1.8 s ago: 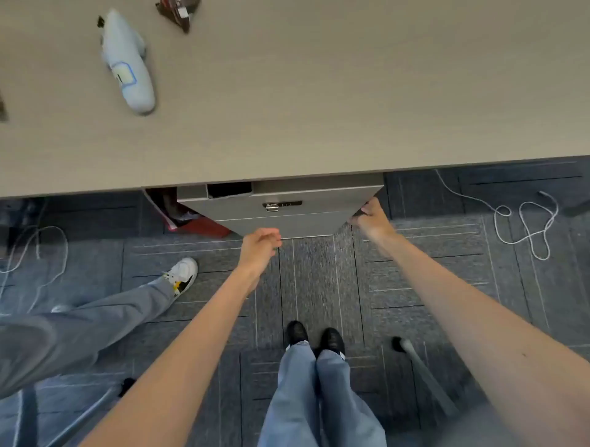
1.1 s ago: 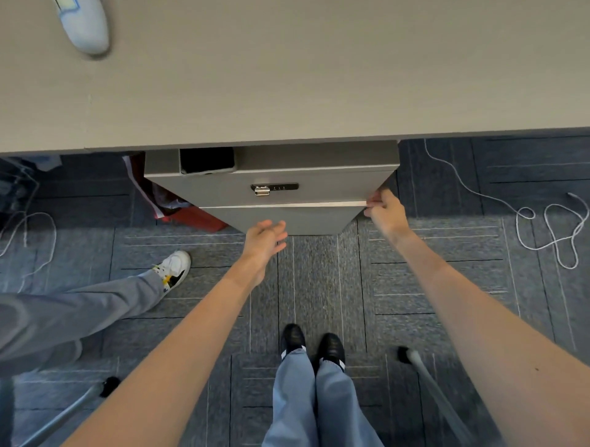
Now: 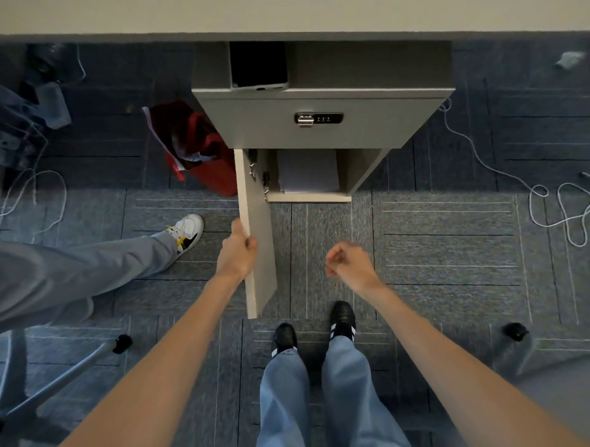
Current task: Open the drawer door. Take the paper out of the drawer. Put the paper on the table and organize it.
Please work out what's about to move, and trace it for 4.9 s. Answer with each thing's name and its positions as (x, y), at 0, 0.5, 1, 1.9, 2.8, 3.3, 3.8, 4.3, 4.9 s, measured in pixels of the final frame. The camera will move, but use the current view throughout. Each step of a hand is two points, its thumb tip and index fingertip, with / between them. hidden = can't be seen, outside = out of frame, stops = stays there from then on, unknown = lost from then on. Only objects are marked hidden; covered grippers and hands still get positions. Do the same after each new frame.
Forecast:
grey cabinet door: (257, 232) (244, 215) (240, 227) stops
stack of white paper: (308, 171) (308, 171) (308, 171) (304, 159) (306, 163) (316, 185) (330, 232) (397, 274) outside
left hand: (250, 237)/(246, 227) (227, 238)/(233, 200) (292, 186)/(297, 178) (293, 174)/(276, 168) (290, 172)/(285, 170) (291, 194)/(279, 190) (289, 247)/(283, 241) (319, 308)/(318, 283) (536, 76)/(533, 32)
right hand: (333, 265)/(327, 263) (309, 252)/(301, 251) (332, 198)/(326, 197) (325, 169)/(333, 166) (324, 169)/(326, 161) (344, 192)/(344, 182) (371, 259)/(369, 244) (462, 349)/(457, 314) outside

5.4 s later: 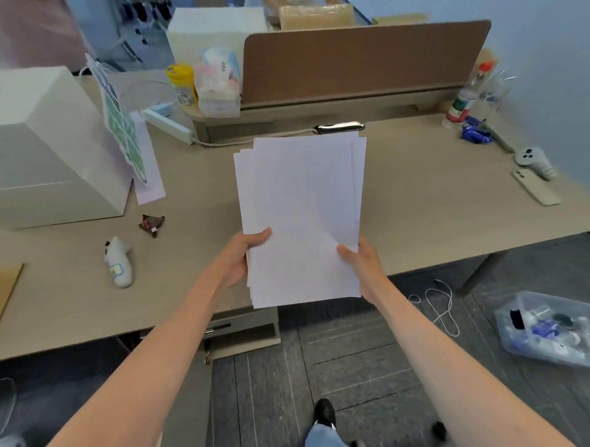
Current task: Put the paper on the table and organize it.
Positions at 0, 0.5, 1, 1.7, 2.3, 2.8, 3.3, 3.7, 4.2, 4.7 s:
stack of white paper: (302, 219) (317, 163) (325, 141) (334, 151) (337, 144) (340, 143) (339, 145) (338, 145) (336, 151) (293, 166)
left hand: (273, 233)/(280, 230) (298, 164)/(295, 161) (305, 145)/(301, 140) (317, 148)/(310, 140) (320, 118)/(313, 116) (301, 104)/(316, 111) (326, 128)/(318, 132) (326, 129)/(322, 131) (325, 141)/(319, 142) (270, 138)/(270, 140)
right hand: (339, 246)/(339, 233) (351, 188)/(348, 180) (345, 158)/(345, 148) (359, 147)/(354, 136) (357, 146)/(350, 134) (354, 147)/(350, 137) (362, 130)/(358, 124) (366, 114)/(360, 102) (358, 141)/(350, 129) (304, 137)/(300, 136)

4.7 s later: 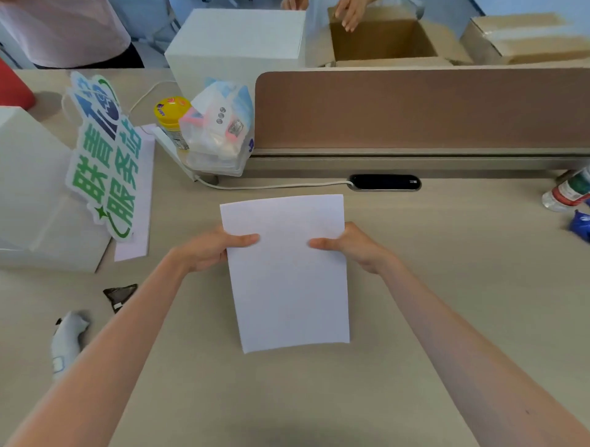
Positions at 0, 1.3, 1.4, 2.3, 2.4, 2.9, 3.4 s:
stack of white paper: (289, 273) (261, 271) stops
left hand: (258, 239)/(265, 230) (232, 237)/(213, 233) (226, 245)/(213, 241) (215, 294)/(213, 282) (215, 284)/(215, 271) (248, 255)/(248, 234) (248, 255)/(249, 233)
right hand: (309, 243)/(307, 231) (292, 242)/(305, 241) (294, 252)/(304, 250) (295, 301)/(301, 291) (294, 290)/(301, 280) (268, 253)/(274, 232) (267, 253)/(275, 232)

